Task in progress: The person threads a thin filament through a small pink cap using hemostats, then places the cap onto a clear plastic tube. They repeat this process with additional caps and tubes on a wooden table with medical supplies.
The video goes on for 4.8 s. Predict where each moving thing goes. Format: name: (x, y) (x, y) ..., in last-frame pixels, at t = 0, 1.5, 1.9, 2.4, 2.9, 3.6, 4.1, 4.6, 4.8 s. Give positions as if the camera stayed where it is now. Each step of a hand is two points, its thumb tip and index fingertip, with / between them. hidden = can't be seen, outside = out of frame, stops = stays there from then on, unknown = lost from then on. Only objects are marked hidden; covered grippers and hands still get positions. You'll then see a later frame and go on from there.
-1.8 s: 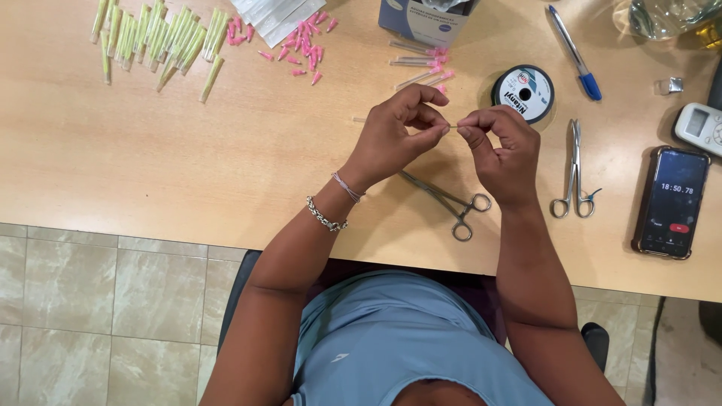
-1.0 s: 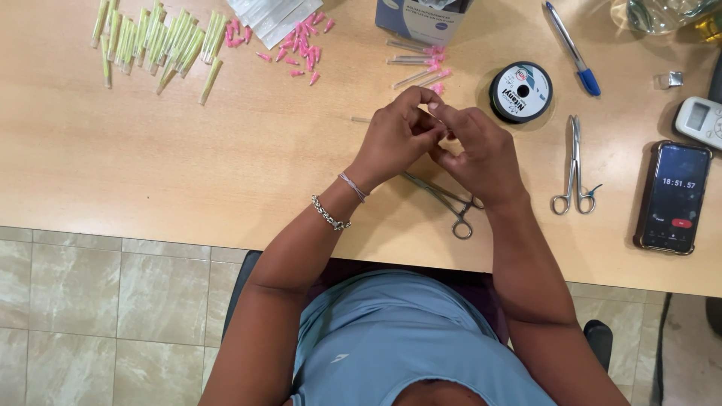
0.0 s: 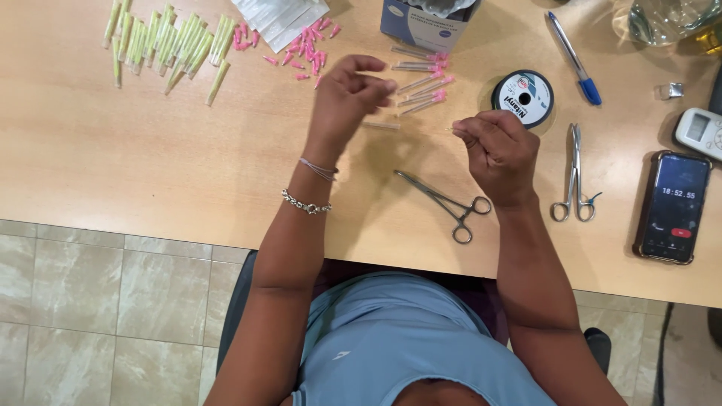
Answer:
needle wound with yellow filament: (455, 131) (445, 131) (445, 133) (443, 131) (443, 136) stops
clear plastic needle tube: (380, 125) (434, 131) (433, 133) (436, 131) (435, 136) hidden hidden hidden hidden
left hand: (393, 84)/(383, 71) (433, 134)/(438, 131) (435, 135)/(439, 132) (437, 130)/(438, 130) (439, 135)/(443, 131) (435, 137)/(436, 138) (433, 140)/(435, 141) (438, 138)/(440, 141) (440, 142)/(443, 142)
right hand: (458, 125)/(459, 123) (450, 125)/(451, 127) (448, 124)/(451, 129) (447, 126)/(448, 129) (444, 136)/(456, 134) (439, 144)/(449, 122) (441, 140)/(442, 134) stops

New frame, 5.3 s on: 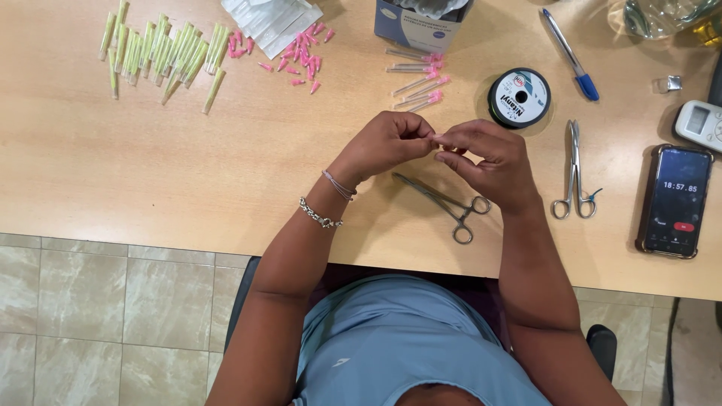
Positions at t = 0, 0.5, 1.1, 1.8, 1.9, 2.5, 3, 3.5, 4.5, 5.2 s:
needle wound with yellow filament: (437, 142) (436, 145) (438, 147) (443, 141) (445, 139) (445, 127) (424, 103) (338, 101) (196, 98) (196, 98)
clear plastic needle tube: hidden hidden hidden (437, 143) (440, 141) (440, 129) (420, 105) (336, 102) (196, 98) (196, 98)
needle with pink hub: (425, 104) (425, 104) (425, 104) (425, 104) (425, 104) (425, 104) (425, 104) (425, 104) (440, 121) (446, 127)
clear plastic needle tube: (417, 107) (417, 107) (417, 107) (417, 107) (417, 107) (417, 107) (417, 107) (417, 107) (433, 124) (437, 129)
left hand: (433, 147)/(433, 148) (434, 150)/(434, 152) (438, 153)/(439, 151) (441, 144)/(444, 142) (437, 142)/(448, 136) (437, 131)/(448, 119) (424, 108)/(430, 94) (189, 80)/(193, 85) (425, 120)/(425, 120) (437, 125)/(442, 126)
right hand: (434, 153)/(438, 140) (435, 153)/(437, 142) (436, 151)/(441, 146) (447, 138)/(451, 135) (453, 132)/(456, 132) (452, 124)/(456, 123) (448, 126)/(446, 117) (446, 126)/(440, 121) (458, 125)/(460, 112) (457, 118)/(458, 123)

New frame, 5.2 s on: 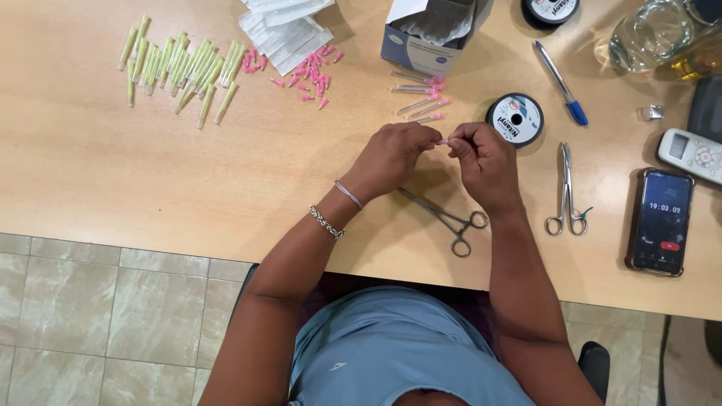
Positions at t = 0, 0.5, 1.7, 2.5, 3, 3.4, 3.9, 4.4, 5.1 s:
black spool of yellow-green line: (514, 120) (514, 120) (514, 120) (512, 122) (523, 121) (552, 125) (621, 131) (656, 129) (633, 132)
needle with pink hub: (441, 142) (437, 144) (490, 128) (429, 154) stops
clear plastic needle tube: (433, 143) (429, 145) (390, 132) (387, 139) stops
left hand: (433, 141)/(437, 142) (424, 139)/(426, 146) (391, 136)/(390, 131) (389, 135)/(386, 124) (451, 133)/(448, 110) (504, 144)/(495, 99) (529, 127)/(523, 133) (351, 51)/(351, 57) (122, 7)/(119, 13)
right hand: (451, 135)/(452, 140) (442, 139)/(449, 134) (504, 117)/(498, 129) (487, 141)/(544, 95) (511, 154)/(562, 95) (551, 162)/(585, 95) (633, 173)/(621, 101) (667, 162)/(648, 107) (639, 160)/(632, 97)

